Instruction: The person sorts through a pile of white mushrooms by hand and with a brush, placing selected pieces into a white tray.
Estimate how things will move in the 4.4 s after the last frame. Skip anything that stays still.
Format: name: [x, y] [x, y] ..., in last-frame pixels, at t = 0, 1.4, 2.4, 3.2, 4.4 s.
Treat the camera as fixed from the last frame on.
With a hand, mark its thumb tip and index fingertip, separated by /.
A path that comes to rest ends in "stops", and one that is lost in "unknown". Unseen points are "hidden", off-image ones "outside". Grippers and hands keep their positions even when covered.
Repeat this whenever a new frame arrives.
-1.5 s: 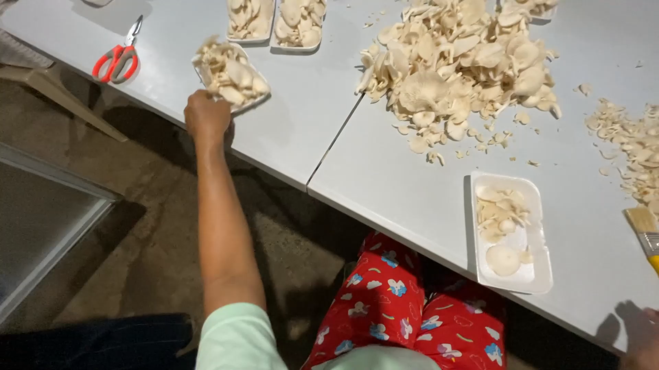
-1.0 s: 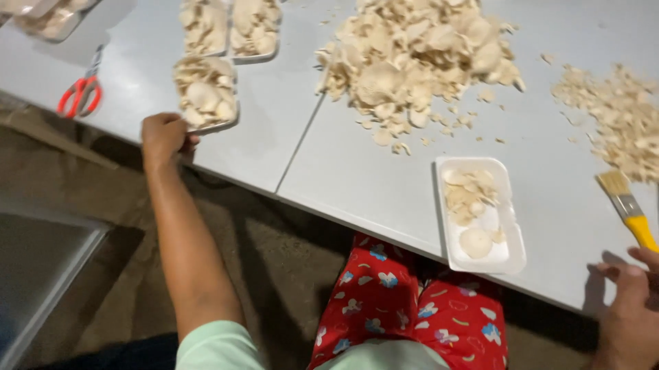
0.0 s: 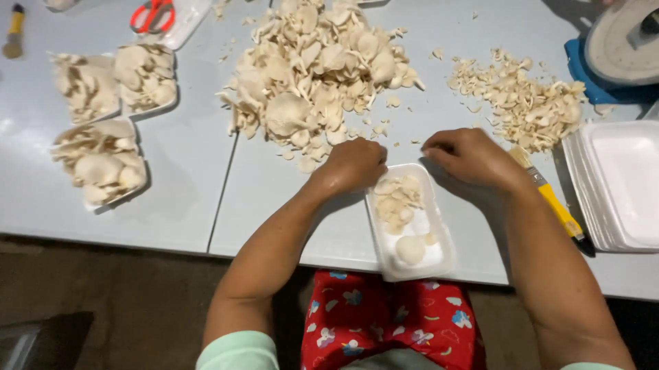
white foam tray partly filled with mushrooms: [409, 222] [387, 229] [385, 237] stops
yellow brush with black handle tip: [553, 201] [455, 106] [424, 103] [421, 120] [418, 126]
left hand: [383, 166]/[381, 168] [351, 174]/[366, 177] [289, 156]/[299, 162] [307, 156]/[317, 157] [366, 189]/[364, 195]
right hand: [430, 152]/[424, 149] [474, 127]/[465, 126] [472, 131]/[459, 109] [446, 134]/[442, 126] [430, 140]/[424, 134]

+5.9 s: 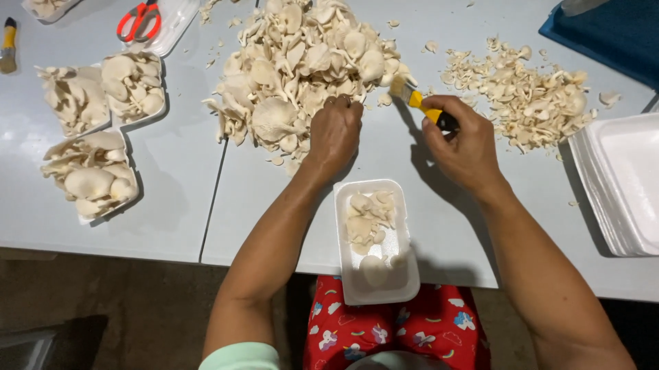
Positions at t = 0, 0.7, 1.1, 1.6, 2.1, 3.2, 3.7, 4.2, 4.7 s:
yellow brush with black handle tip: [423, 104] [382, 127] [387, 114] [390, 111] [386, 109] [484, 100] [470, 102] [464, 107] [430, 123]
left hand: [353, 120]/[355, 120] [343, 172]/[347, 167] [363, 222]/[362, 212] [361, 219]/[363, 208] [371, 217]/[372, 205] [387, 119]/[395, 129] [376, 150]/[383, 155] [375, 138]/[380, 145] [356, 142]/[354, 142]
right hand: [427, 122]/[425, 106] [390, 139]/[385, 123] [396, 126]/[394, 111] [390, 126]/[394, 109] [385, 129]/[386, 109] [500, 98]/[491, 90] [484, 97]/[473, 94] [477, 107]/[470, 98] [442, 122]/[435, 115]

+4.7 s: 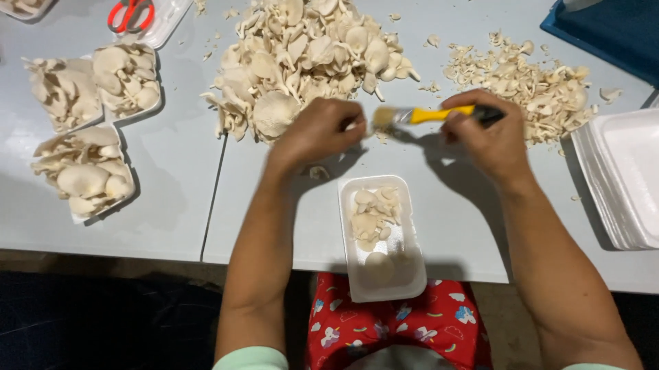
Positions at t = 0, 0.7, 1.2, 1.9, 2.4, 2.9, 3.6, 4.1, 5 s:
white foam tray partly filled with mushrooms: [382, 238] [382, 238] [380, 237] [376, 230] [374, 227] [356, 228] [349, 226] [350, 225] [393, 195]
yellow brush with black handle tip: [438, 115] [431, 130] [419, 118] [387, 103] [388, 114] [457, 115] [378, 135] [394, 139] [474, 112]
left hand: [362, 135]/[359, 135] [385, 236]/[393, 230] [358, 182]/[358, 175] [349, 171]/[350, 171] [347, 168]/[349, 167] [321, 166]/[337, 173] [326, 168]/[329, 167] [326, 166]/[329, 165] [369, 132]/[368, 135]
right hand: [450, 114]/[442, 108] [441, 133]/[433, 124] [432, 132]/[425, 115] [396, 114]/[392, 101] [402, 132]/[389, 116] [459, 123]/[457, 105] [382, 147]/[381, 133] [391, 149]/[394, 140] [488, 108]/[480, 102]

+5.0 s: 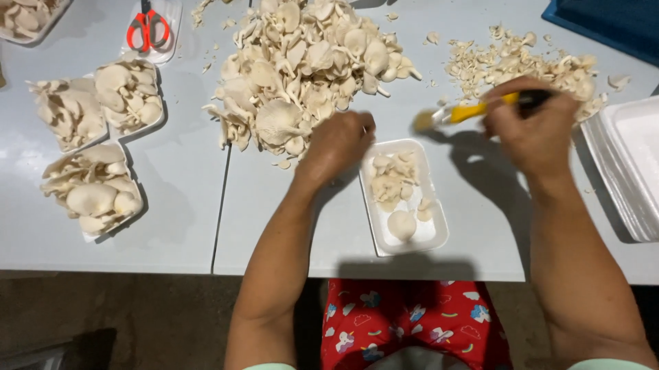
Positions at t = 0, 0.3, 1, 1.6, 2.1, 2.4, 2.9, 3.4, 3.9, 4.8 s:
yellow brush with black handle tip: [479, 109] [528, 83] [535, 84] [532, 85] [535, 85] [535, 87] [536, 86] [531, 87] stops
small white mushroom piece: hidden hidden [368, 156] [414, 207] stops
small round white mushroom cap: hidden hidden hidden hidden [351, 126] [391, 158] [410, 186] stops
left hand: [372, 135]/[372, 138] [278, 128]/[296, 132] [354, 141]/[357, 149] [315, 123]/[319, 119] [334, 120]/[345, 118] [377, 148]/[385, 144] [308, 145]/[309, 138] [299, 167]/[300, 171] [375, 194]/[375, 187] [332, 132]/[332, 138]
right hand: [494, 104]/[485, 98] [548, 74]/[538, 67] [553, 78]/[539, 75] [550, 77]/[539, 76] [552, 72]/[542, 74] [553, 73]/[543, 75] [554, 75]/[543, 75] [550, 77]/[538, 77] [551, 77]/[540, 78] [544, 78]/[535, 77]

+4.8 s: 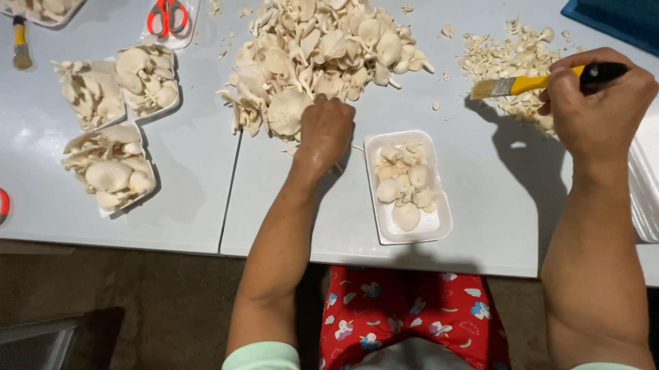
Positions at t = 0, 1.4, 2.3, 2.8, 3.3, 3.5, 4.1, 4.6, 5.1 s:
yellow brush with black handle tip: [544, 81] [536, 82] [548, 78] [547, 79] [439, 106] [441, 104] stops
left hand: [344, 121]/[343, 127] [350, 106]/[351, 103] [370, 103]/[370, 93] [365, 96]/[371, 100] [373, 112]/[376, 98] [368, 105]/[371, 91] [371, 118]/[376, 106] [421, 146]/[434, 148] [310, 116]/[318, 131]
right hand: [561, 70]/[552, 70] [555, 71]/[546, 71] [571, 66]/[562, 68] [568, 68]/[556, 71] [451, 102]/[447, 98] [454, 100]/[450, 96] [458, 100]/[450, 98] stops

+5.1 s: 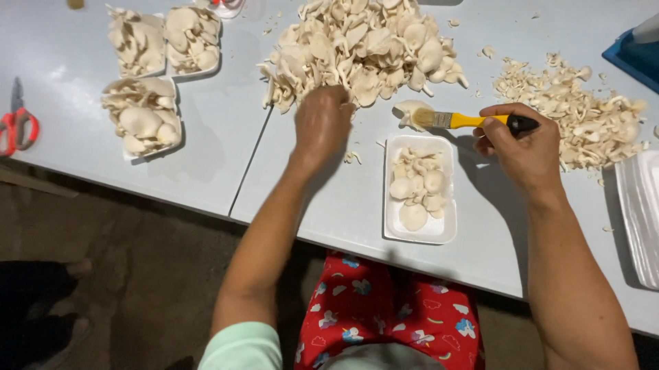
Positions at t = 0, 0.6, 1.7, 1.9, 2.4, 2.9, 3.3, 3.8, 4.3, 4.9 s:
yellow brush with black handle tip: [473, 120] [484, 121] [486, 122] [486, 121] [488, 121] [487, 121] [487, 121] [486, 119] [478, 125] [482, 127]
left hand: [342, 106]/[347, 122] [361, 104]/[347, 108] [345, 132]/[344, 117] [339, 121]/[340, 124] [421, 211]/[430, 213] [321, 133]/[323, 137] [335, 125]/[336, 129] [406, 164]/[402, 170] [412, 151]/[422, 157] [387, 156]/[388, 167]
right hand: [489, 120]/[480, 117] [497, 118]/[488, 114] [501, 121]/[490, 115] [501, 123]/[490, 115] [500, 119]/[493, 115] [500, 119]/[492, 114] [500, 118]/[491, 114] [500, 121]/[495, 113] [489, 131]/[485, 122] [490, 140]/[493, 122]

